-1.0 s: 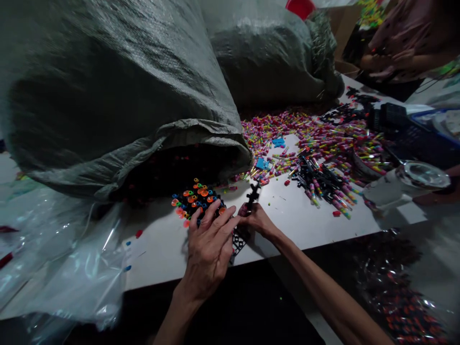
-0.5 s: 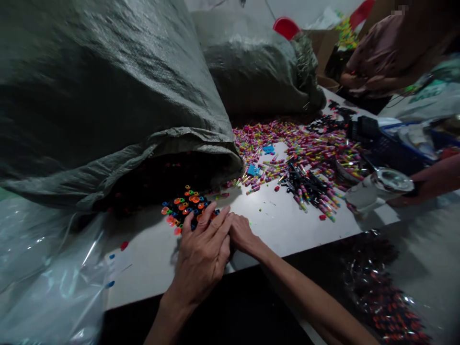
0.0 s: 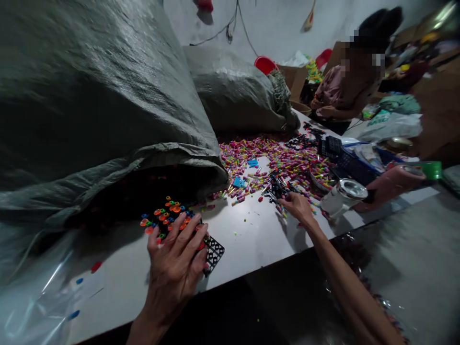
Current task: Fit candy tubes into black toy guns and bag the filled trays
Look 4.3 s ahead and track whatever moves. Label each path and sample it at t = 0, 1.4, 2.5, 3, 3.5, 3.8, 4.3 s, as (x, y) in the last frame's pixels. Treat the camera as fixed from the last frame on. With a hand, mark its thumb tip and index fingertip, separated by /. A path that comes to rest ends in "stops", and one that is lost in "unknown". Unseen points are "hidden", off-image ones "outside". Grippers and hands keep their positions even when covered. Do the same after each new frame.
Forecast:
black tray filled with toy guns: (184, 235) (172, 233) (184, 232) (176, 229) (179, 231) stops
black toy gun with candy tube: hidden hidden (228, 214) (228, 224) hidden hidden hidden

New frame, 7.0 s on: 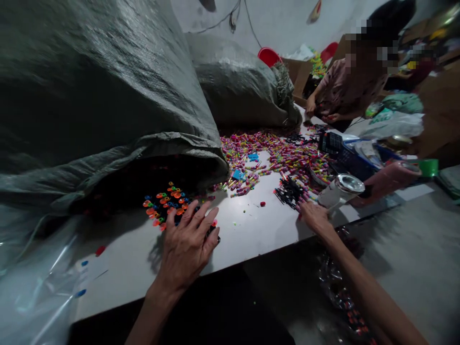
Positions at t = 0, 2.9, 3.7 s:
black tray filled with toy guns: (180, 215) (200, 258) (200, 258)
left hand: (217, 229)/(220, 211) outside outside

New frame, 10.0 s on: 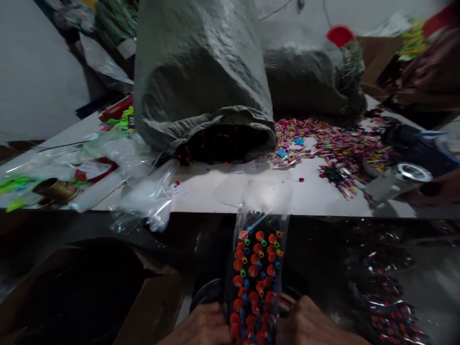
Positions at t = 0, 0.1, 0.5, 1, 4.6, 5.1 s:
black tray filled with toy guns: (256, 286) (260, 276) (277, 254) (269, 151) (266, 189) (223, 191)
clear plastic bag: (259, 259) (263, 257) (280, 263) (271, 145) (275, 206) (238, 203)
right hand: outside (277, 322)/(291, 341) (294, 172)/(297, 181) (308, 90)/(306, 95) (261, 179)/(272, 173) (236, 163)/(234, 163)

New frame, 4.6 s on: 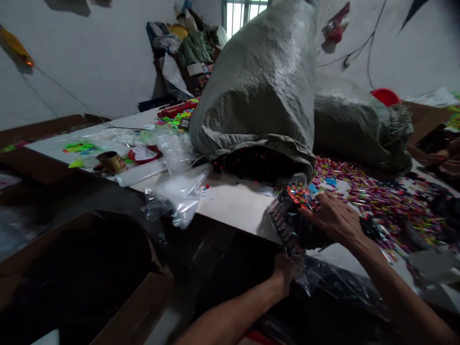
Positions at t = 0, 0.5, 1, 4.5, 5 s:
black tray filled with toy guns: (298, 218) (251, 206) (254, 196) outside outside
clear plastic bag: (305, 240) (264, 223) (266, 214) outside outside
left hand: (309, 262)/(305, 258) (268, 233)/(271, 241) (261, 240)/(258, 241) unknown
right hand: (299, 207)/(311, 204) (272, 183)/(269, 182) (282, 194)/(282, 198) outside outside

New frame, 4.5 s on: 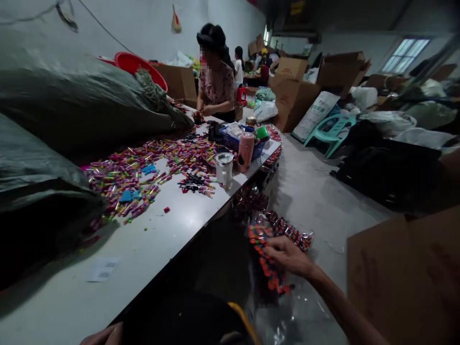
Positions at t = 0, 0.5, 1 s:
black tray filled with toy guns: (267, 261) (276, 220) hidden
clear plastic bag: (272, 286) (272, 233) hidden
right hand: (263, 247)/(275, 256) (273, 215)/(275, 215) (259, 210)/(262, 215)

